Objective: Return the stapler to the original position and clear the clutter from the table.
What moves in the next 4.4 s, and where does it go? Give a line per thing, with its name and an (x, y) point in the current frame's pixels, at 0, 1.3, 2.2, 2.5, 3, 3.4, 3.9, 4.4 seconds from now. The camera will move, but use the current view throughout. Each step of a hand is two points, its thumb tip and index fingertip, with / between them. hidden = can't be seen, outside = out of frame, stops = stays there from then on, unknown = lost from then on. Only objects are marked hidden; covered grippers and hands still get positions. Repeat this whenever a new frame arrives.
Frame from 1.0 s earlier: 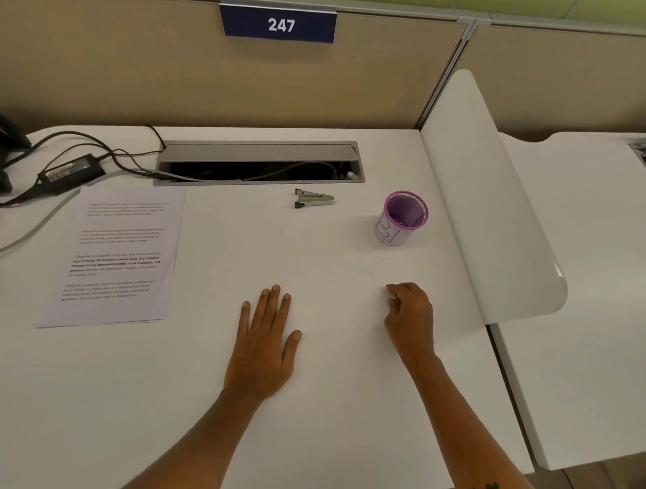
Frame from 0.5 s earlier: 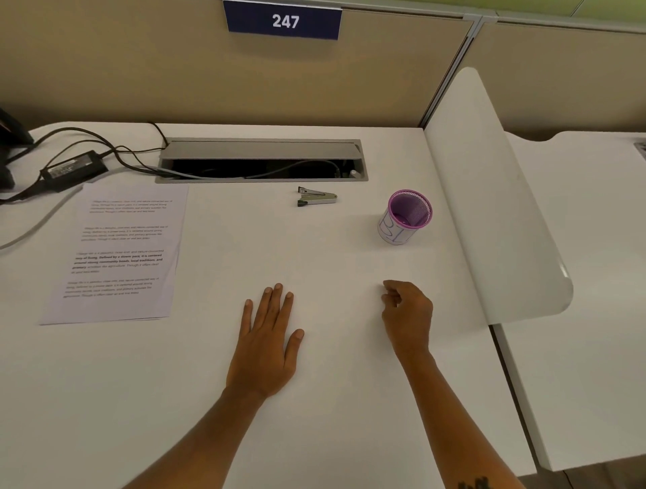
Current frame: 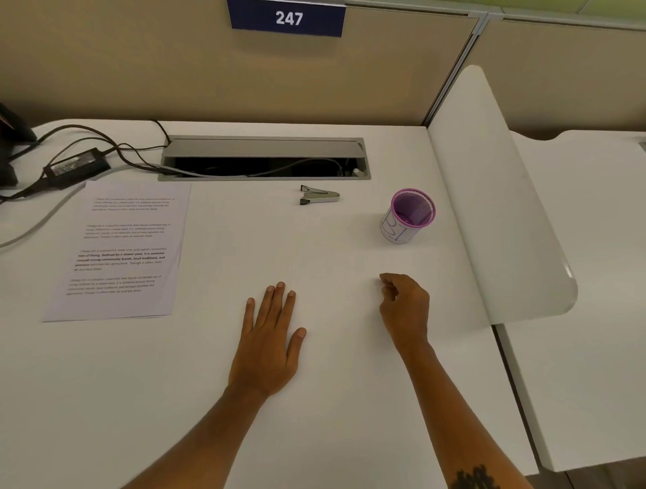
right hand: (391, 289)/(384, 276) (394, 288)/(391, 281) (386, 282)/(380, 281) (387, 281)/(376, 278) (386, 283)/(380, 285) (393, 290)/(378, 283) (398, 289)/(382, 278) (419, 224)/(416, 207)

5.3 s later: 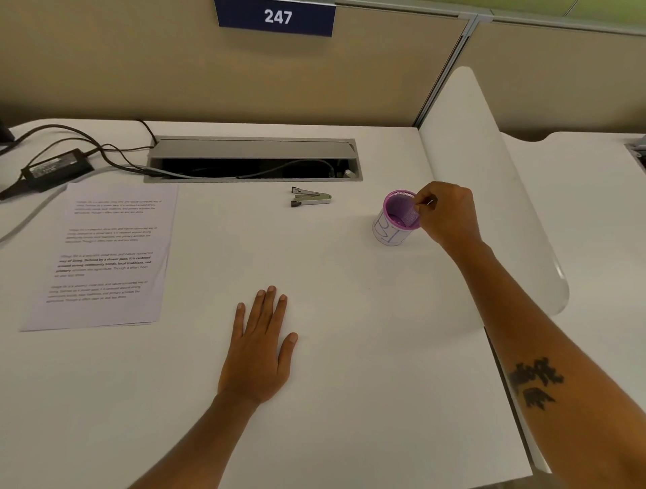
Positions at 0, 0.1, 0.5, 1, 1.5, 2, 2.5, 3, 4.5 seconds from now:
tiny metal staple: hidden hidden (366, 294) (364, 292) (372, 283) (380, 274) (413, 201) (411, 204) hidden
left hand: (289, 333)/(280, 296) (289, 333)/(280, 296) (289, 333)/(281, 296) (290, 333)/(280, 297) (290, 332)/(280, 296) (290, 332)/(281, 296) (289, 333)/(281, 296) (289, 332)/(281, 296) (159, 359)/(128, 314)
right hand: (424, 207)/(418, 204) (423, 208)/(418, 205) (395, 255)/(393, 255) (370, 288)/(371, 289) (375, 297)/(371, 294) (395, 287)/(387, 283) (423, 204)/(418, 203) (420, 204)/(417, 203) (277, 320)/(298, 276)

